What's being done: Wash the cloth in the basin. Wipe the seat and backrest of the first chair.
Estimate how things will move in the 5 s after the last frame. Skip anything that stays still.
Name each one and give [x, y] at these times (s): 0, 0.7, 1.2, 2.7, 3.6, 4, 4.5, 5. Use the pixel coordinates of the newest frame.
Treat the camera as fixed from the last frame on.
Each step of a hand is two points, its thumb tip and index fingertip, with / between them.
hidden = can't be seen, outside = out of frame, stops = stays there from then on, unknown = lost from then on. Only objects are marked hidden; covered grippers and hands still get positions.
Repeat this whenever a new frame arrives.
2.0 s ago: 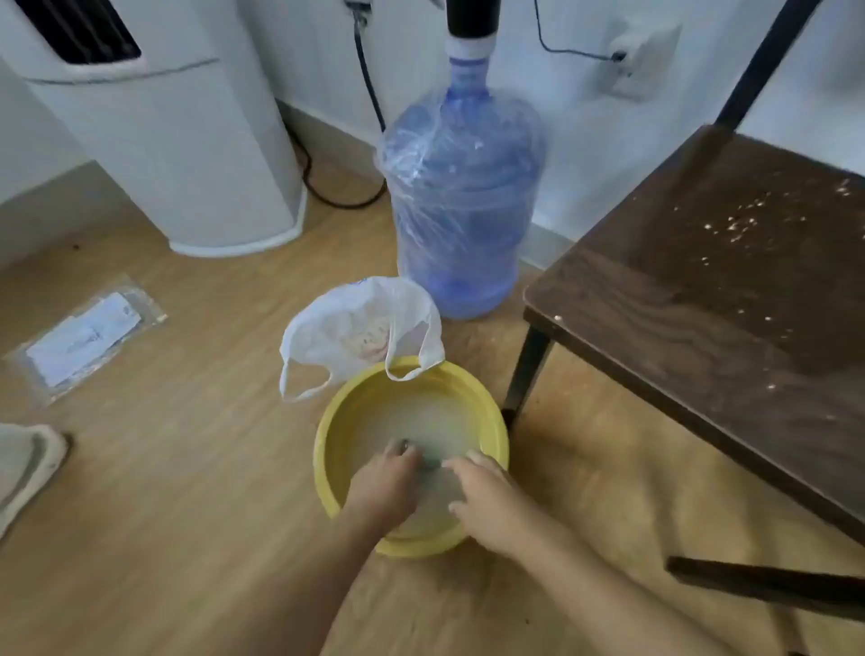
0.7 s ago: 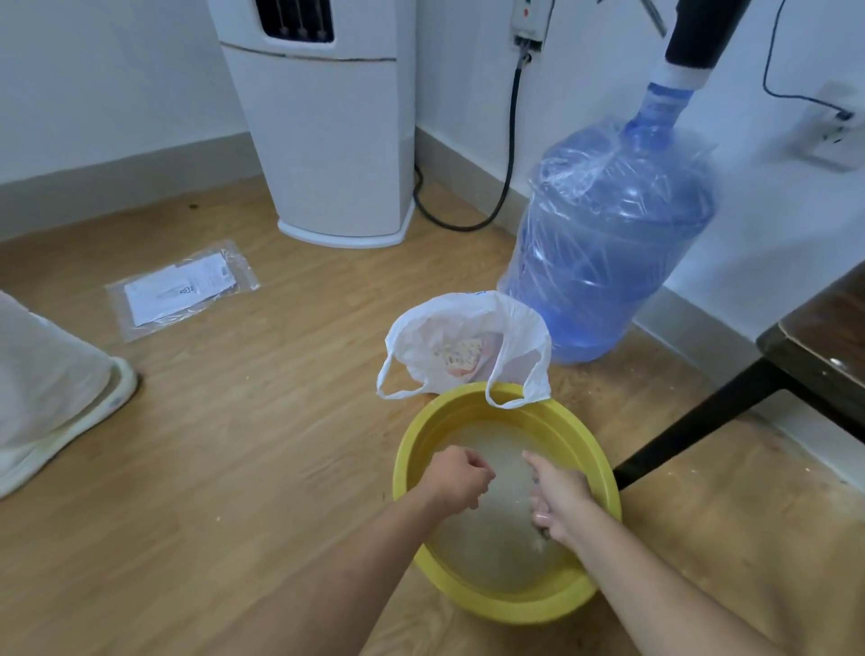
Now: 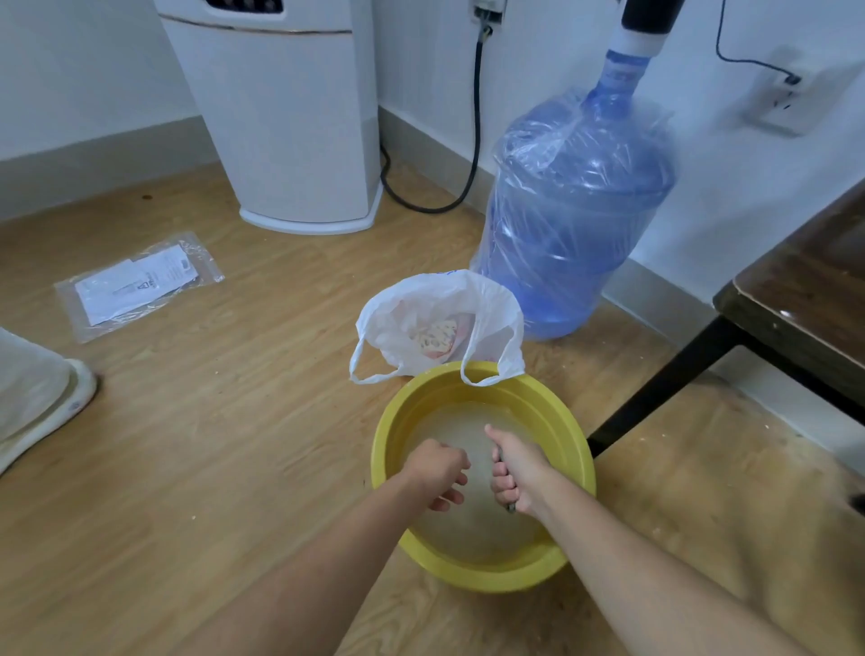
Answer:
small green cloth: [504, 484] [513, 473] [545, 473] outside outside outside outside outside
left hand: [457, 458]/[461, 464] [457, 456]/[462, 465] [467, 457]/[469, 466] [801, 236]/[808, 240] [818, 228]/[777, 245] [815, 228]/[787, 253] stops
right hand: [487, 431]/[501, 456] [483, 430]/[497, 458] [503, 465]/[507, 460] outside outside outside outside outside

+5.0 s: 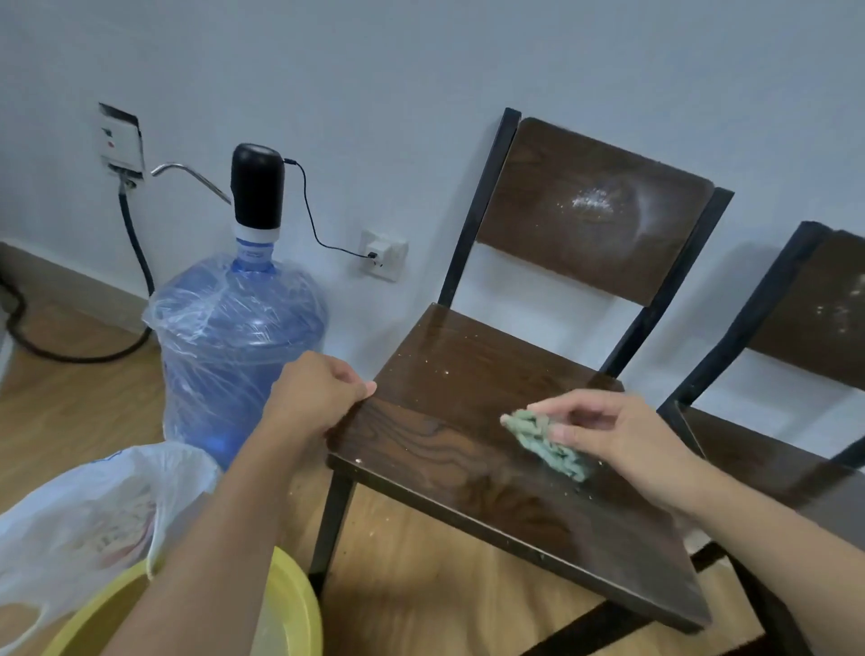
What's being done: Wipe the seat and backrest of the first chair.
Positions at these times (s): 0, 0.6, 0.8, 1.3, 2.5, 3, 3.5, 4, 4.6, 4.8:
small green cloth: [543, 444] [463, 327] [437, 340] [362, 434] [562, 359] [554, 437] [620, 383] [602, 487] [616, 397] [625, 435]
left hand: [376, 379]/[367, 394] [337, 368]/[336, 391] [314, 350]/[330, 387] [321, 366]/[325, 401] [360, 400]/[367, 409] [359, 401]/[363, 409] [359, 400]/[363, 407] [358, 402]/[359, 407] [354, 403]/[363, 393] [354, 400]/[365, 389]
right hand: [548, 433]/[531, 412] [474, 320]/[469, 315] [450, 333]/[442, 323] [383, 430]/[359, 417] [578, 356]/[562, 349] [572, 440]/[546, 428] [636, 377]/[615, 365] [627, 488]/[598, 477] [635, 389]/[615, 382] [643, 434]/[619, 426]

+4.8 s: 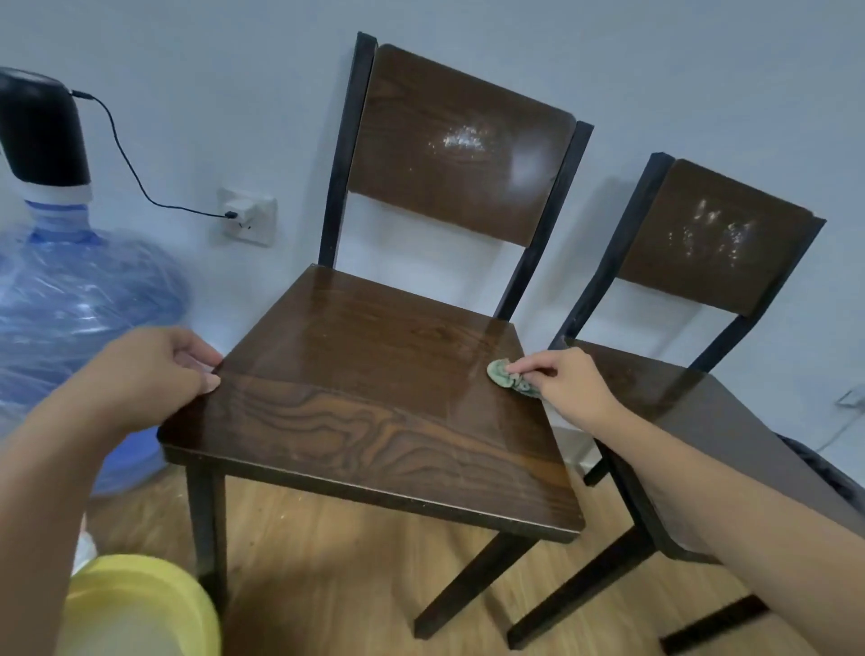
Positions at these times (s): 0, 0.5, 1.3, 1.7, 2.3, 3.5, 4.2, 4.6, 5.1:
small green cloth: [512, 377] [432, 488] [310, 269] [308, 328] [396, 354] [395, 139] [528, 188] [503, 208] [556, 281]
left hand: [210, 384]/[221, 371] [211, 388]/[218, 374] [174, 354]/[188, 380] [166, 352]/[180, 371] [310, 199]/[302, 218] [347, 127]/[348, 137] [342, 130]/[345, 141] [341, 131]/[345, 144] [359, 180]/[322, 176]
right hand: [528, 374]/[506, 370] [440, 480]/[423, 484] [319, 265]/[313, 259] [320, 326]/[300, 321] [401, 336]/[373, 330] [420, 171]/[407, 161] [542, 202]/[529, 199] [526, 235]/[515, 215] [566, 303]/[558, 288]

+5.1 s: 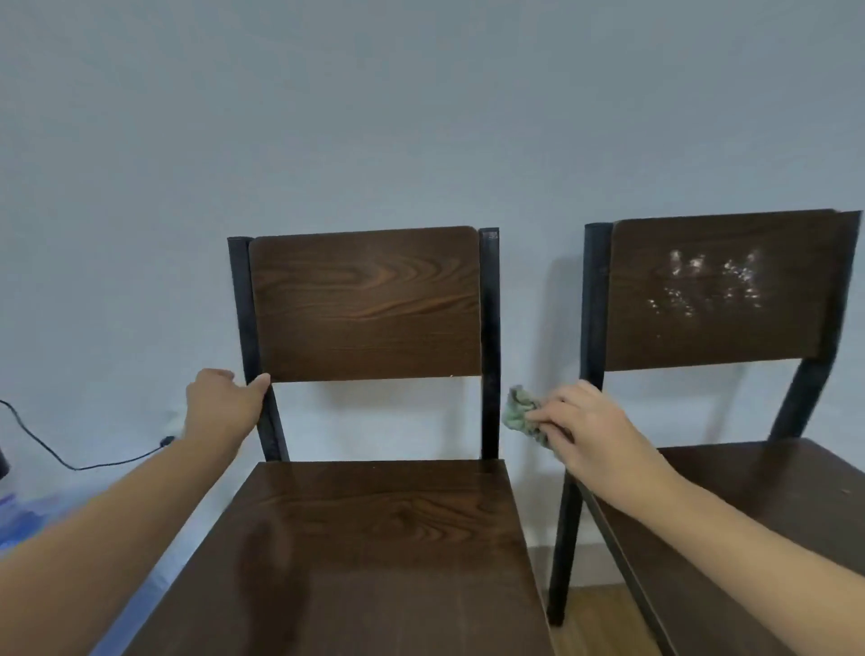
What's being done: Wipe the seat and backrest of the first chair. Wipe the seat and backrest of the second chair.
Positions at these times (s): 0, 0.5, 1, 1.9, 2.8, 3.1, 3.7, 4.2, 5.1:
small green cloth: [526, 413] outside [683, 493] [803, 513] outside [795, 655] outside outside outside
left hand: [271, 373]/[239, 377] [605, 471]/[606, 457] [558, 481]/[586, 460] [606, 512]/[620, 496] [618, 515]/[627, 501] [624, 524]/[629, 506] [615, 512]/[628, 501] [615, 512]/[628, 503] [616, 519]/[628, 504]
right hand: [547, 438]/[530, 422] outside [698, 503]/[674, 487] [803, 482]/[780, 481] outside outside/[794, 639] outside outside outside

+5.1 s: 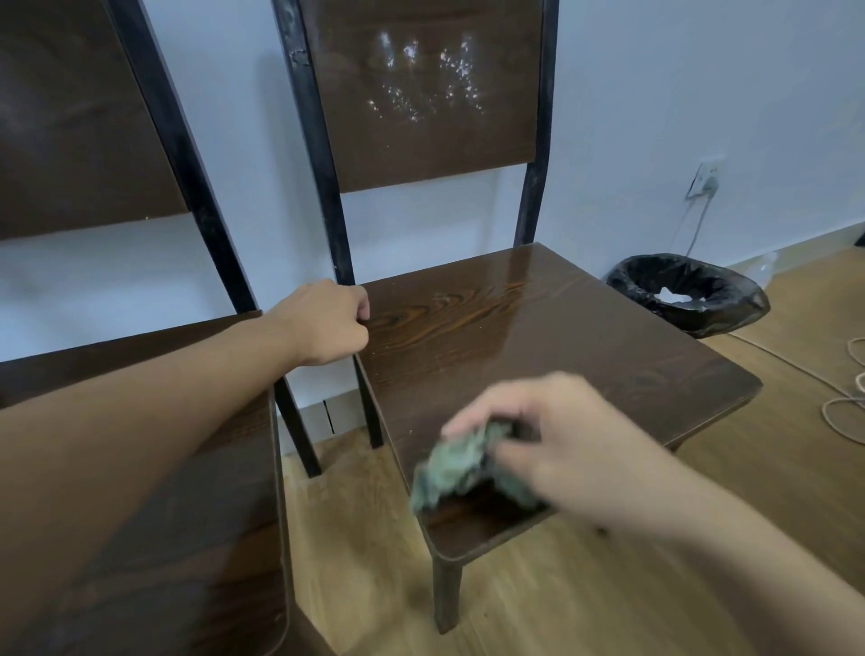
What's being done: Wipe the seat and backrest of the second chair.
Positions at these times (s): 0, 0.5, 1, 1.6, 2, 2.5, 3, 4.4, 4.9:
small green cloth: [466, 468] [419, 444] [501, 316] [387, 283] [368, 351] [551, 346] [437, 423] [412, 330] [429, 514]
left hand: [347, 331]/[366, 317] [327, 325]/[360, 317] [310, 354]/[349, 304] [290, 343]/[318, 289] [278, 349]/[309, 295] [370, 351]/[394, 304] [353, 346]/[381, 305] [344, 349]/[365, 307] [358, 311]/[374, 280]
right hand: [502, 441]/[450, 437] [449, 435]/[404, 432] [538, 296]/[501, 290] [411, 279]/[407, 283] [406, 337]/[394, 354] [581, 317]/[552, 299] [487, 437]/[451, 440] [435, 321]/[427, 311] [450, 484]/[412, 477]

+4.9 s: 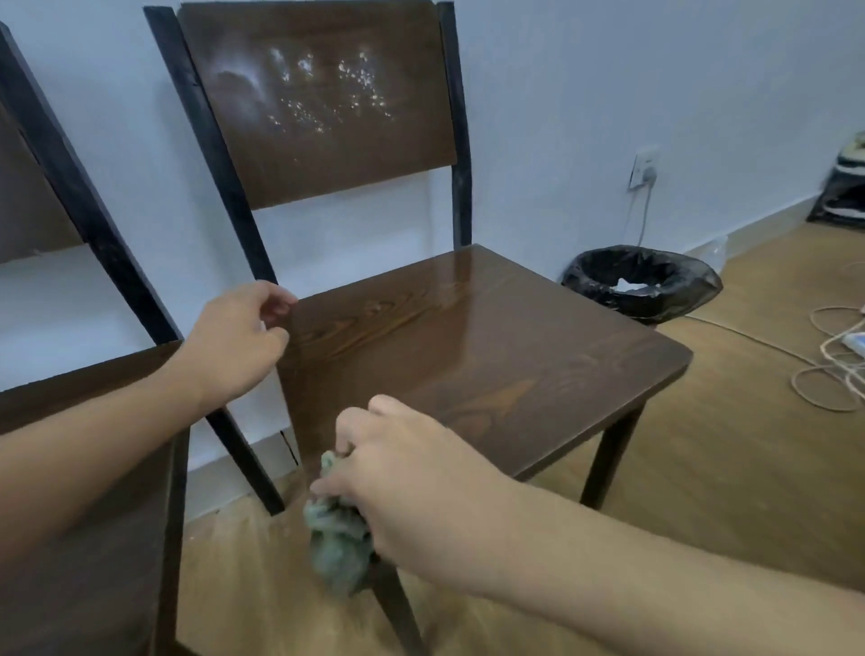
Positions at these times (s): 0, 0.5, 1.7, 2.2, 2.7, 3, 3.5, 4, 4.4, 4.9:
small green cloth: [338, 534] [660, 365] [376, 35] [287, 52] [242, 107] [210, 87] [309, 181] [251, 197] [440, 76] [431, 142]
left hand: [277, 327]/[294, 295] [303, 325]/[320, 293] [229, 145]/[220, 156] [226, 152]/[207, 155] [229, 151]/[225, 161] [226, 152]/[222, 163] [227, 158]/[227, 168] [226, 156]/[230, 173] [229, 159]/[231, 174] [228, 160]/[237, 175]
right hand: [361, 499]/[321, 495] [685, 348]/[653, 351] [391, 29]/[391, 20] [306, 62]/[301, 48] [274, 109]/[259, 83] [251, 107]/[234, 90] [333, 190]/[327, 175] [266, 206]/[264, 192] [457, 59]/[451, 58] [441, 139]/[439, 132]

